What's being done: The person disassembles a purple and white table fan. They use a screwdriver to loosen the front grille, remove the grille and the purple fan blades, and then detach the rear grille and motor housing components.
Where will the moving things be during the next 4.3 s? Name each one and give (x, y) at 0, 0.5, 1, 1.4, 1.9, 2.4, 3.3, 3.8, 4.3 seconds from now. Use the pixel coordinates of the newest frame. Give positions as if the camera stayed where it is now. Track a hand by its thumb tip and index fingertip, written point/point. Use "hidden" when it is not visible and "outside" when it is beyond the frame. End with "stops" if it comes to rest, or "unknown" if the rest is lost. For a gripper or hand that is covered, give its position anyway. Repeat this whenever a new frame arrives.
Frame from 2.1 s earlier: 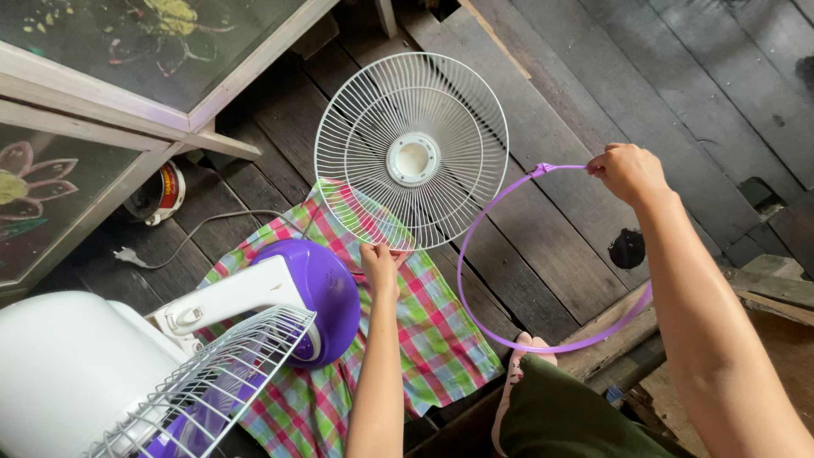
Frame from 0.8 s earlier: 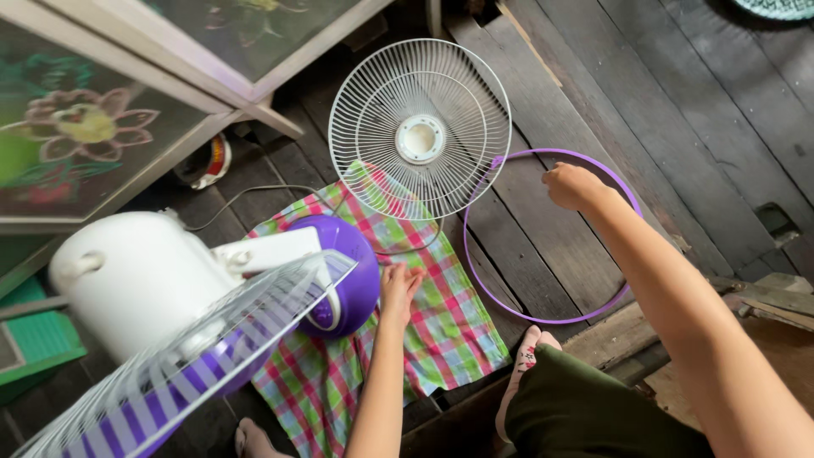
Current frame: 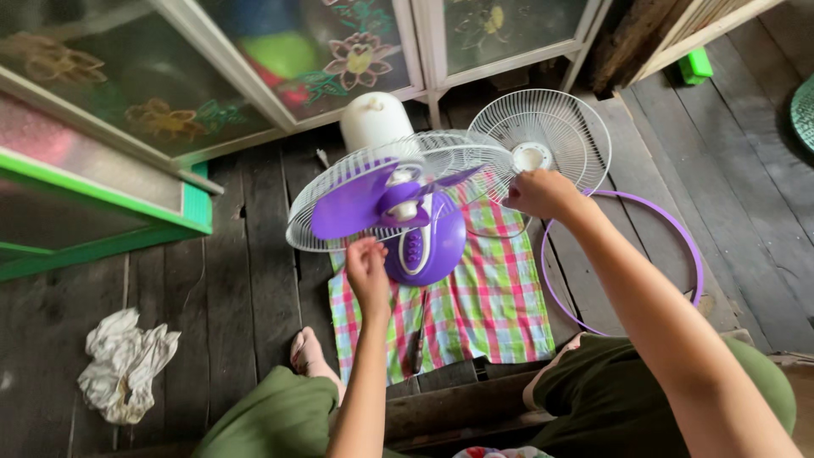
purple fan blades: (398, 201) (396, 186) (403, 188) (399, 190) (404, 190) stops
white blade cap: (403, 210) (403, 210) (403, 210) (398, 207) (405, 208) (408, 205) (413, 203) (426, 197) (430, 197)
left hand: (374, 246)/(374, 240) (403, 210)/(401, 181) (389, 244)/(384, 232) (375, 210)/(353, 217) (375, 214)/(359, 224) (377, 212)/(360, 222) (379, 212)/(363, 225) (389, 196)/(384, 190) (388, 198)/(387, 195)
right hand: (507, 203)/(518, 200) (410, 206)/(417, 198) (432, 219)/(428, 219) (417, 202)/(414, 207) (407, 203)/(418, 206) (418, 199)/(421, 206) (404, 205)/(422, 200) (413, 201)/(430, 197) (427, 198)/(431, 203)

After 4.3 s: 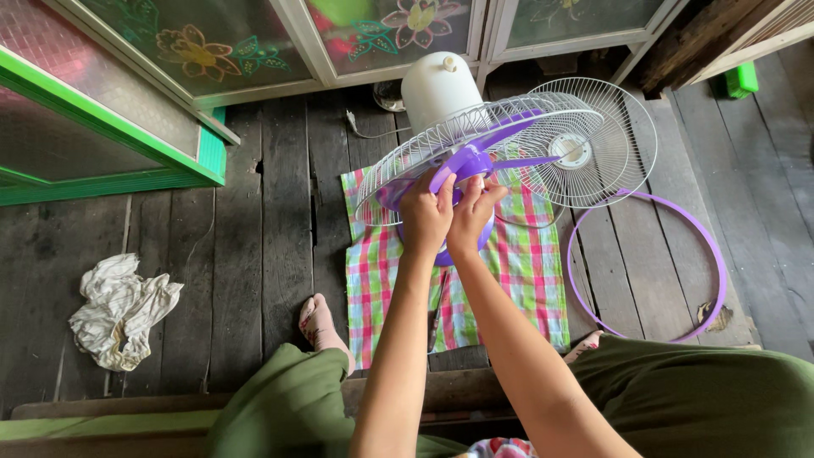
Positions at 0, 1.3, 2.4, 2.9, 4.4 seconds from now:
purple fan blades: (468, 163) (464, 168) (480, 185) (480, 185) (463, 191)
white blade cap: (473, 182) (471, 184) (476, 214) hidden (458, 214)
left hand: (451, 176)/(449, 173) (442, 184)/(443, 184) (415, 354)/(404, 332) (401, 359)/(405, 347) (443, 212)/(426, 192)
right hand: (479, 181)/(480, 188) (495, 190)/(474, 202) (481, 349)/(486, 313) (491, 349)/(489, 341) (481, 203)/(466, 205)

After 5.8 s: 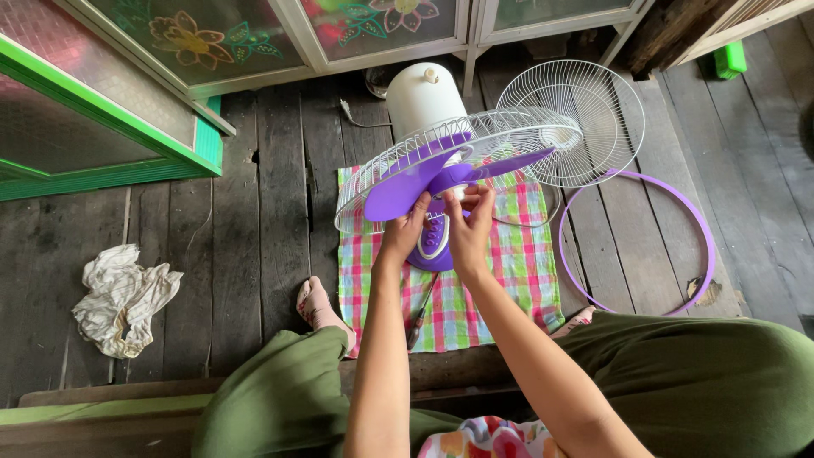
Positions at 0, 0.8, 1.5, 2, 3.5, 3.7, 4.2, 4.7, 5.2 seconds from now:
right hand: (449, 193)/(464, 193) (464, 195)/(452, 200) (455, 208)/(453, 207) (452, 221)/(445, 209) (469, 207)/(473, 197) (458, 219)/(450, 195) (453, 226)/(461, 199) (461, 223)/(465, 205) (451, 210)/(469, 187)

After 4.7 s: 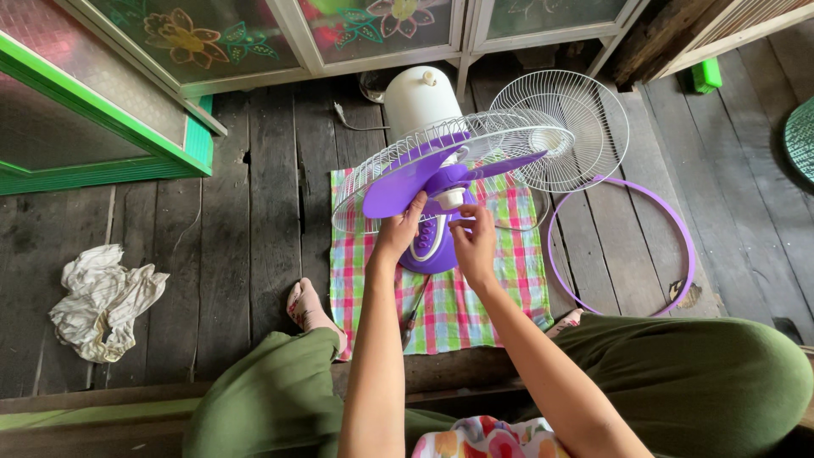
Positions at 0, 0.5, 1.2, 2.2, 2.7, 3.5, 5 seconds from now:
white blade cap: (450, 198) (450, 198) (452, 199) (452, 197) (451, 199) (451, 201) (503, 268)
left hand: (423, 193)/(426, 196) (423, 193)/(427, 195) (425, 193)/(429, 197) (425, 193)/(427, 184) (423, 194)/(425, 187) (424, 194)/(427, 187) (424, 203)/(426, 215)
right hand: (456, 225)/(460, 207) (447, 212)/(465, 190) (464, 225)/(462, 199) (447, 221)/(458, 196) (446, 224)/(463, 192) (450, 217)/(459, 191) (511, 268)/(507, 269)

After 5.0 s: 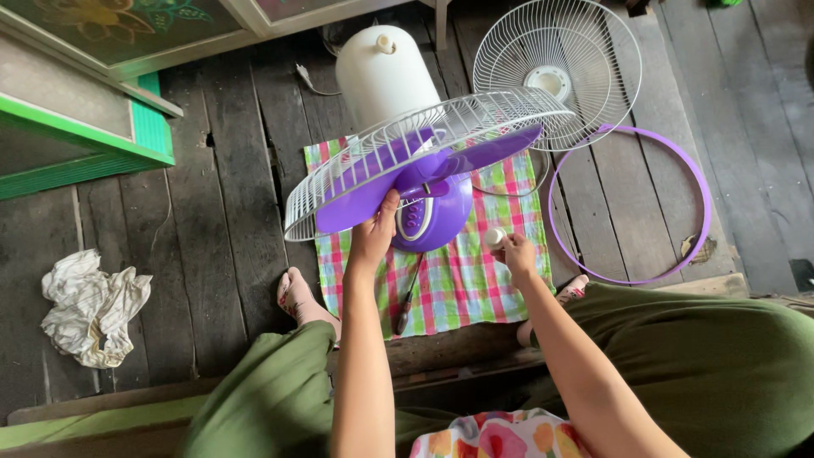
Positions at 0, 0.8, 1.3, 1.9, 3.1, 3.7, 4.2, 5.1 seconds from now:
purple fan blades: (421, 172) (421, 192) (414, 175) (409, 168) (412, 166) (409, 172) (413, 172) (417, 179)
left hand: (393, 193)/(399, 205) (394, 206)/(401, 216) (387, 196)/(394, 205) (411, 195)/(399, 181) (407, 187)/(400, 179) (403, 194)/(400, 182) (412, 198)/(406, 178) (416, 194)/(405, 179)
right hand: (503, 237)/(499, 238) (494, 255)/(501, 243) (463, 202)/(470, 184) (413, 192)/(446, 148) (415, 189)/(419, 167) (414, 195)/(417, 172) (422, 194)/(420, 169) (426, 192)/(423, 177)

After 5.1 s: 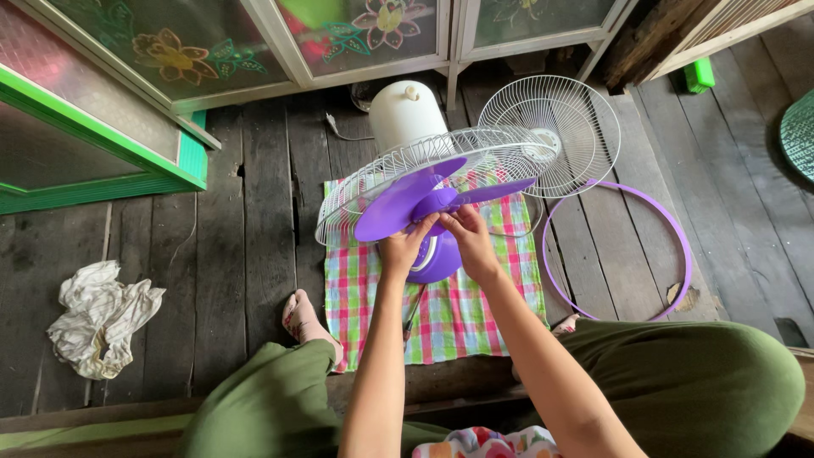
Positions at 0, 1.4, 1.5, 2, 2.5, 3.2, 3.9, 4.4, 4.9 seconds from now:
purple fan blades: (436, 202) (438, 209) (439, 208) (437, 213) (485, 234) (610, 241) (624, 262) (620, 259) (628, 247)
left hand: (435, 212)/(427, 200) (434, 223)/(419, 204) (437, 221)/(415, 204) (434, 229)/(414, 211) (473, 250)/(464, 237) (525, 243)/(523, 238) (541, 245)/(539, 244) (535, 239)/(534, 238) (498, 237)/(499, 233)
right hand: (442, 216)/(440, 203) (445, 224)/(442, 212) (446, 223)/(441, 213) (449, 228)/(445, 218) (492, 250)/(488, 235) (599, 252)/(598, 247) (618, 270)/(616, 272) (610, 267)/(606, 267) (579, 242)/(586, 241)

